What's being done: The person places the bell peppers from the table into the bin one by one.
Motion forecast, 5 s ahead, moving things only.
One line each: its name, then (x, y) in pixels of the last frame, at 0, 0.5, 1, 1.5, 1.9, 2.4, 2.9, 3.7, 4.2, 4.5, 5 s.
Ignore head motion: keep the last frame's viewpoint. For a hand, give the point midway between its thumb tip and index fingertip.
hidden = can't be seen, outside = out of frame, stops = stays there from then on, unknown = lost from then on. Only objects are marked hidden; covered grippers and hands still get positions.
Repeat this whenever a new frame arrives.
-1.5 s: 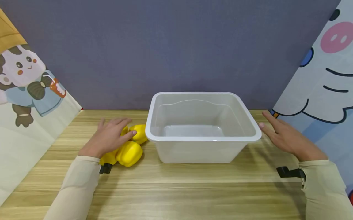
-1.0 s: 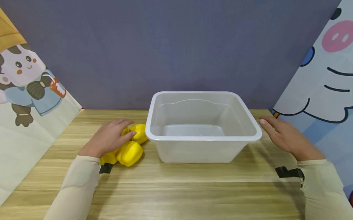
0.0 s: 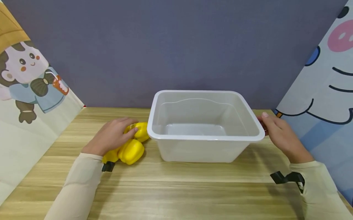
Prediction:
left hand: (139, 126) (138, 127) (137, 127) (135, 126) (128, 124) (122, 122) (118, 123) (119, 125) (120, 126) stops
right hand: (260, 118) (262, 115) (258, 118) (255, 118) (254, 118) (255, 118) (255, 118) (255, 119) stops

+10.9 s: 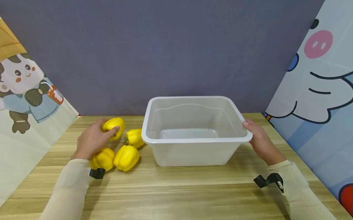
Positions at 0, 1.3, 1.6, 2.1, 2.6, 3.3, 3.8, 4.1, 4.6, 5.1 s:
yellow bell pepper: (114, 128) (119, 123) (121, 122) (122, 121) (124, 118) (126, 117) (126, 115) (129, 115) (131, 109) (136, 106)
left hand: (112, 124) (117, 119) (118, 118) (119, 116) (118, 114) (120, 112) (119, 112) (121, 113) (123, 106) (128, 103)

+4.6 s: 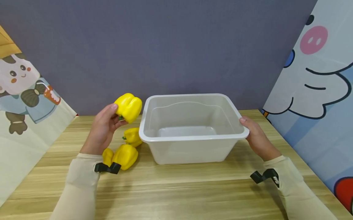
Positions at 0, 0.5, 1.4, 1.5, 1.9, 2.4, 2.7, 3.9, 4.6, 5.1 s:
yellow bell pepper: (129, 108) (133, 105) (142, 102) (143, 101) (147, 99) (151, 98) (156, 97) (166, 100) (175, 93) (181, 89)
left hand: (120, 105) (125, 102) (134, 97) (136, 98) (140, 94) (144, 92) (150, 92) (164, 93) (173, 86) (179, 82)

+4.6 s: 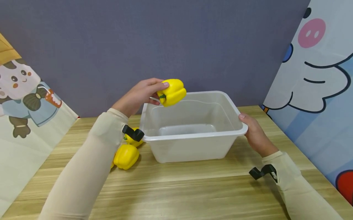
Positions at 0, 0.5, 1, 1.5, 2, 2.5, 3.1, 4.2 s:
yellow bell pepper: (172, 92) (178, 88) (182, 89) (188, 90) (192, 92) (193, 94) (194, 98) (194, 102)
left hand: (170, 85) (176, 81) (181, 82) (187, 83) (191, 85) (192, 87) (195, 91) (195, 95)

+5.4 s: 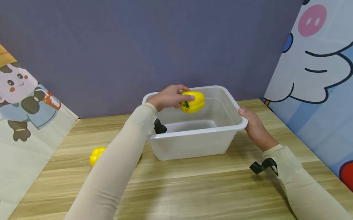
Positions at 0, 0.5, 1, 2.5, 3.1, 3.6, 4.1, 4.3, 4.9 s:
left hand: (193, 95) (194, 96) (193, 95) (192, 94) (192, 95) (191, 89) (192, 85) (191, 82) (182, 82)

